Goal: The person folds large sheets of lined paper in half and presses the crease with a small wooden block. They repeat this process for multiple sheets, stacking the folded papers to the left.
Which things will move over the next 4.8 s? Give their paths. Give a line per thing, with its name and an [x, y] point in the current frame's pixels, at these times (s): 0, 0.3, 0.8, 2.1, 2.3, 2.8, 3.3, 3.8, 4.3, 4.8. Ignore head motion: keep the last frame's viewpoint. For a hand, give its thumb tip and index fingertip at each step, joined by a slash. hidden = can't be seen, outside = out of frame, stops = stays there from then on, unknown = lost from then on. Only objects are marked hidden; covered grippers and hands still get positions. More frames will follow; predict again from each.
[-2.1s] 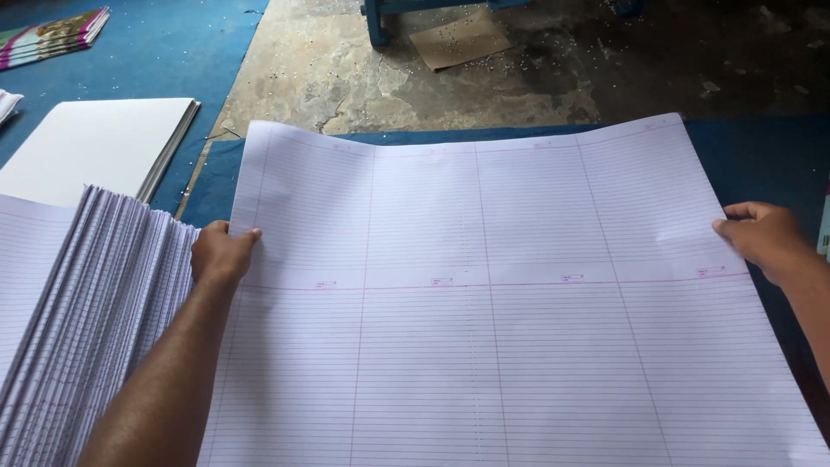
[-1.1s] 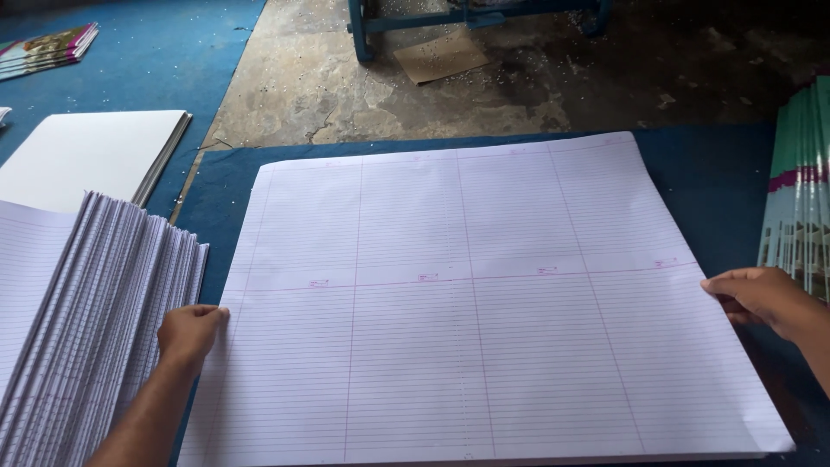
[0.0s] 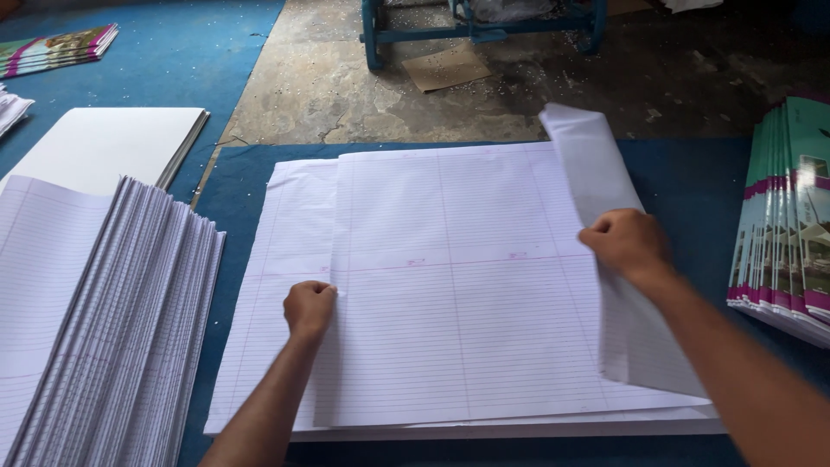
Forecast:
large lined paper sheets: [499, 272] [499, 270] [482, 264] [450, 270] [450, 272] [448, 275] [447, 277] [446, 278] [441, 277] [437, 277]
left hand: [332, 288]/[332, 293] [335, 287]/[328, 287] [416, 264]/[405, 291] [347, 272]/[336, 273] [346, 268]/[335, 272] [344, 271]/[333, 271] [340, 275]/[312, 264] [330, 278]/[321, 264] [425, 268]/[423, 264] [469, 305]/[449, 270]
right hand: [582, 239]/[591, 242] [497, 257]/[509, 262] [412, 276]/[423, 288] [511, 280]/[530, 246] [510, 283]/[531, 249] [510, 288]/[530, 255] [521, 267]/[533, 239] [513, 278]/[531, 243] [509, 279]/[517, 247] [530, 265]/[549, 238]

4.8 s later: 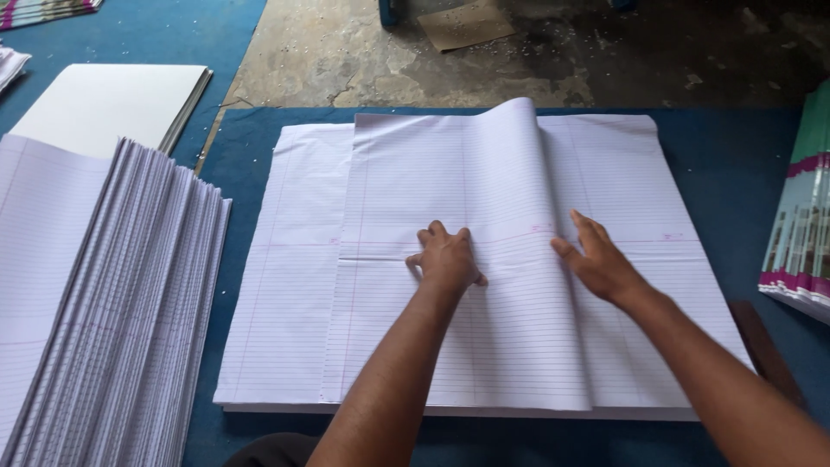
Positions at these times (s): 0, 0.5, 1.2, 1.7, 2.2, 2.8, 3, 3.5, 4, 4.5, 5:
small dark wooden block: [765, 350] [765, 350] [760, 326] [631, 262] [583, 279] [577, 215] [570, 192] [555, 143] [550, 120] [549, 156] [560, 218]
left hand: [487, 283]/[466, 246] [485, 286]/[463, 240] [484, 288]/[462, 238] [488, 286]/[465, 236] [487, 286]/[466, 238] [488, 288]/[473, 223] [489, 286]/[473, 223] [486, 287]/[471, 224] [483, 284]/[467, 222] [486, 287]/[469, 224] [480, 285]/[460, 225]
right hand: [554, 243]/[575, 215] [708, 298]/[721, 271] [740, 327]/[752, 327] [621, 264]/[606, 239] [579, 290]/[555, 263] [575, 224]/[560, 197] [571, 202]/[560, 177] [557, 152]/[553, 127] [547, 129]/[556, 103] [547, 164]/[540, 141] [558, 229]/[539, 204]

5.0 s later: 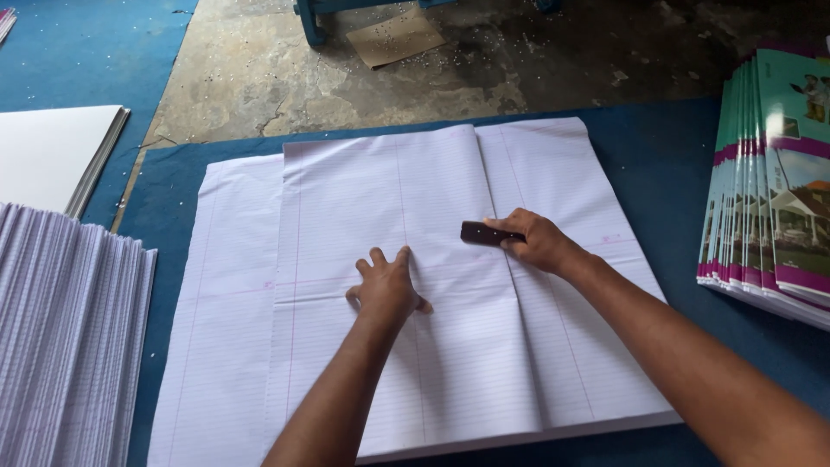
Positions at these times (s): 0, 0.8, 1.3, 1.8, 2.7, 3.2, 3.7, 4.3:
large lined paper sheets: [396, 280] [392, 274] [394, 273] [400, 272] [405, 266] [415, 270] [403, 273] [374, 268]
small dark wooden block: [501, 236] [527, 365] [543, 405] [565, 321] [612, 296] stops
left hand: [431, 312]/[407, 251] [429, 307]/[400, 278] [428, 306]/[398, 276] [432, 307]/[398, 272] [297, 300]/[289, 298] [318, 301]/[298, 290] [314, 295]/[304, 289] [327, 281]/[311, 286]
right hand: [503, 246]/[482, 222] [532, 370]/[503, 358] [551, 406]/[525, 399] [564, 325]/[547, 294] [522, 281]/[535, 260] [502, 270]/[504, 258] [418, 280]/[428, 249] [324, 321]/[336, 307]

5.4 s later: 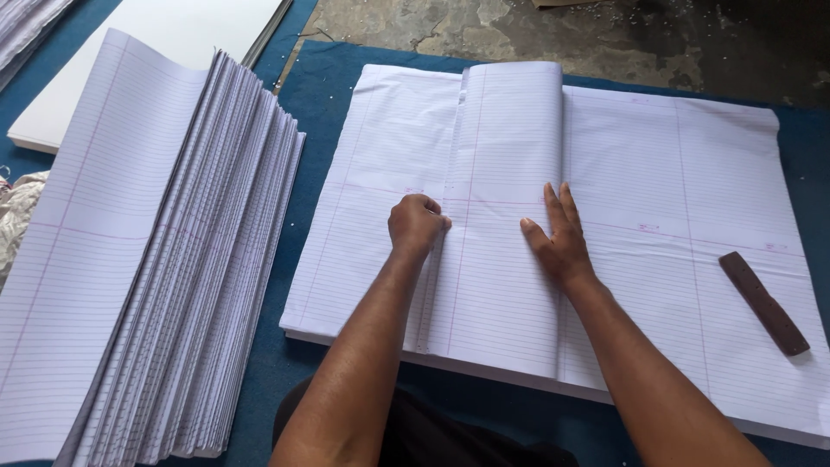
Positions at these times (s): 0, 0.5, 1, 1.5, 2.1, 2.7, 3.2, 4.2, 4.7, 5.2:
small dark wooden block: [764, 304] [764, 304] [764, 304] [764, 304] [739, 285] [715, 267] [541, 248] [543, 262] [553, 207] [553, 146]
left hand: [450, 221]/[438, 216] [447, 220]/[439, 215] [445, 222]/[440, 213] [441, 206]/[453, 191] [453, 224]/[453, 216] [472, 252]/[472, 185] [466, 248]/[484, 185] [463, 252]/[488, 191] stops
right hand: [524, 223]/[550, 186] [517, 225]/[544, 185] [507, 231]/[542, 188] [502, 232]/[529, 191] [696, 262]/[708, 223] [710, 278]/[714, 268] [538, 259]/[519, 237] [538, 275]/[518, 249] [549, 219]/[532, 194] [550, 160]/[544, 136]

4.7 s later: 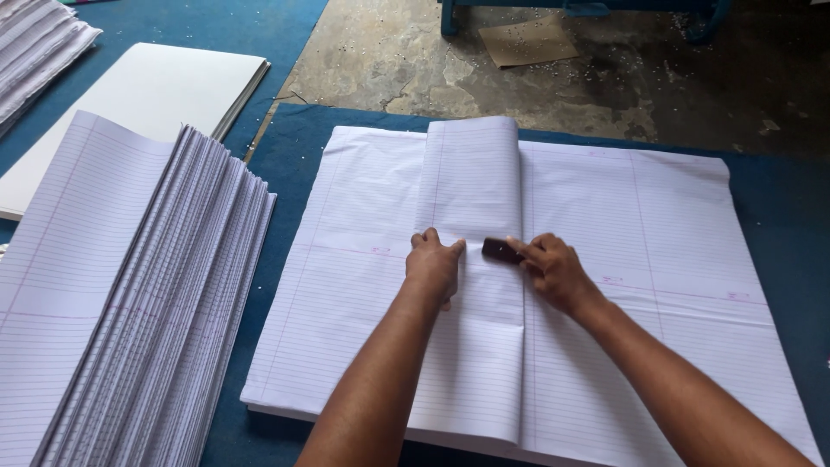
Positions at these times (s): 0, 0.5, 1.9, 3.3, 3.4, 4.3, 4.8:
small dark wooden block: [521, 257] [519, 193] [527, 181] [536, 358] [534, 374] [539, 439] [723, 346]
left hand: [439, 304]/[464, 240] [440, 305]/[464, 238] [436, 281]/[455, 237] [429, 273]/[431, 268] [430, 270]/[431, 265] [425, 276]/[429, 264] [434, 283]/[437, 278]
right hand: [523, 264]/[504, 239] [521, 203]/[514, 180] [523, 191]/[518, 167] [531, 345]/[503, 327] [526, 360]/[501, 342] [537, 423]/[508, 406] [695, 331]/[681, 298]

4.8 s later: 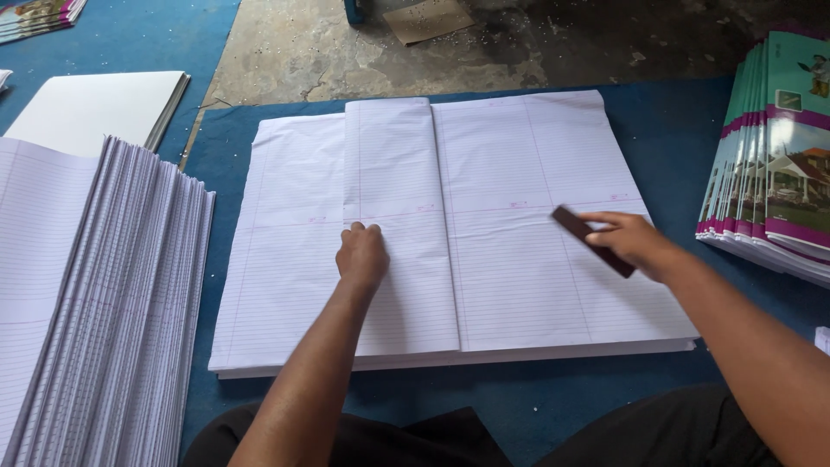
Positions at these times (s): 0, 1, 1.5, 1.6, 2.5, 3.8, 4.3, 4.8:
large lined paper sheets: [396, 218] [391, 219] [393, 212] [401, 200] [425, 213] [405, 222] [248, 210] [33, 278]
small dark wooden block: [593, 241] [698, 287] [698, 286] [698, 286] [698, 286] [698, 286] [698, 286] hidden
left hand: [373, 248]/[376, 244] [442, 254]/[426, 234] [426, 222]/[426, 219] [427, 205]/[428, 201] [400, 248]/[372, 247] [376, 236]/[360, 229] [218, 225]/[212, 219] outside
right hand: [589, 242]/[578, 218] [663, 241]/[669, 228] [535, 240]/[537, 228] [507, 242]/[510, 237] [468, 266]/[481, 267] [432, 256]/[444, 235] [275, 262]/[294, 236] [48, 368]/[99, 310]

